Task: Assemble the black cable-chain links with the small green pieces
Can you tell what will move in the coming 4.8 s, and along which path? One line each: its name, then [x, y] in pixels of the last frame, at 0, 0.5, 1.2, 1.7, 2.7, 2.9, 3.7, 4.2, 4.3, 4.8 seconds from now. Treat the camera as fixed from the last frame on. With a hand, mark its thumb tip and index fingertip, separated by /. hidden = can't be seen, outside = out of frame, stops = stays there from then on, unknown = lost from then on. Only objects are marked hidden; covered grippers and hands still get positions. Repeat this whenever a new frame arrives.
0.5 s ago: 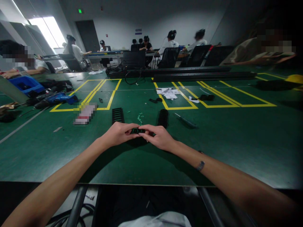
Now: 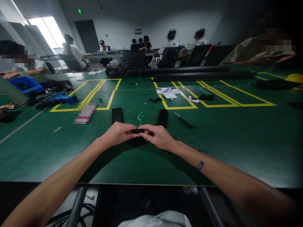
right hand: [141, 135]/[138, 130] [141, 136]/[138, 129] [142, 135]/[138, 127] [142, 135]/[151, 137] [141, 136]/[148, 139] [140, 136]/[148, 140] [140, 135]/[149, 140] [141, 135]/[150, 141] [141, 135]/[150, 141] [140, 136]/[146, 144]

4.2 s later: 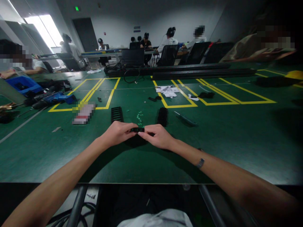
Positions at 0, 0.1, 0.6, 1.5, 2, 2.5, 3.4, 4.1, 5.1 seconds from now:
right hand: [140, 134]/[150, 140] [140, 134]/[150, 139] [139, 135]/[146, 143] [139, 134]/[141, 140] stops

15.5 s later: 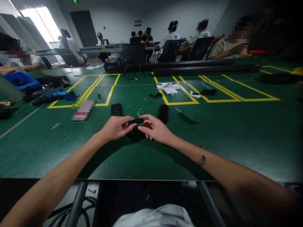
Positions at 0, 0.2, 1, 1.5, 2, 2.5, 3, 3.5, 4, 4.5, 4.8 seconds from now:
black cable-chain link: [136, 121] [137, 123] [137, 130] [137, 131] [137, 130] [137, 130] [137, 131] [136, 129] [134, 128] [133, 120] [134, 122]
left hand: [135, 126]/[134, 123] [135, 128]/[136, 123] [130, 129]/[128, 129] [128, 133]/[128, 131] [130, 132]/[126, 132] [129, 133]/[126, 133] [127, 133]/[126, 132] [131, 131]/[132, 127] [134, 130]/[135, 129] [132, 124]/[131, 122] [133, 125]/[134, 122]
right hand: [139, 128]/[139, 121] [141, 127]/[141, 124] [143, 134]/[142, 131] [142, 135]/[141, 132] [142, 135]/[141, 132] [142, 135]/[141, 132] [143, 135]/[141, 132] [142, 134]/[141, 131] [141, 130]/[138, 127] [138, 129]/[138, 127] [138, 129]/[142, 129]

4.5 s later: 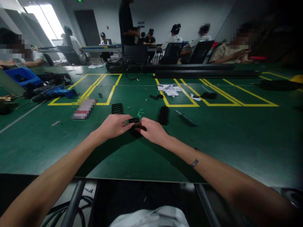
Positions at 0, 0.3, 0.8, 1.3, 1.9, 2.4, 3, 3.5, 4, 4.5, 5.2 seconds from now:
right hand: [138, 129]/[138, 128] [139, 129]/[142, 129] [140, 130]/[142, 130] [142, 125]/[144, 126] [144, 122]/[142, 119] [144, 122]/[142, 120] [144, 122]/[140, 119] [144, 123]/[140, 119] [145, 124]/[142, 120] stops

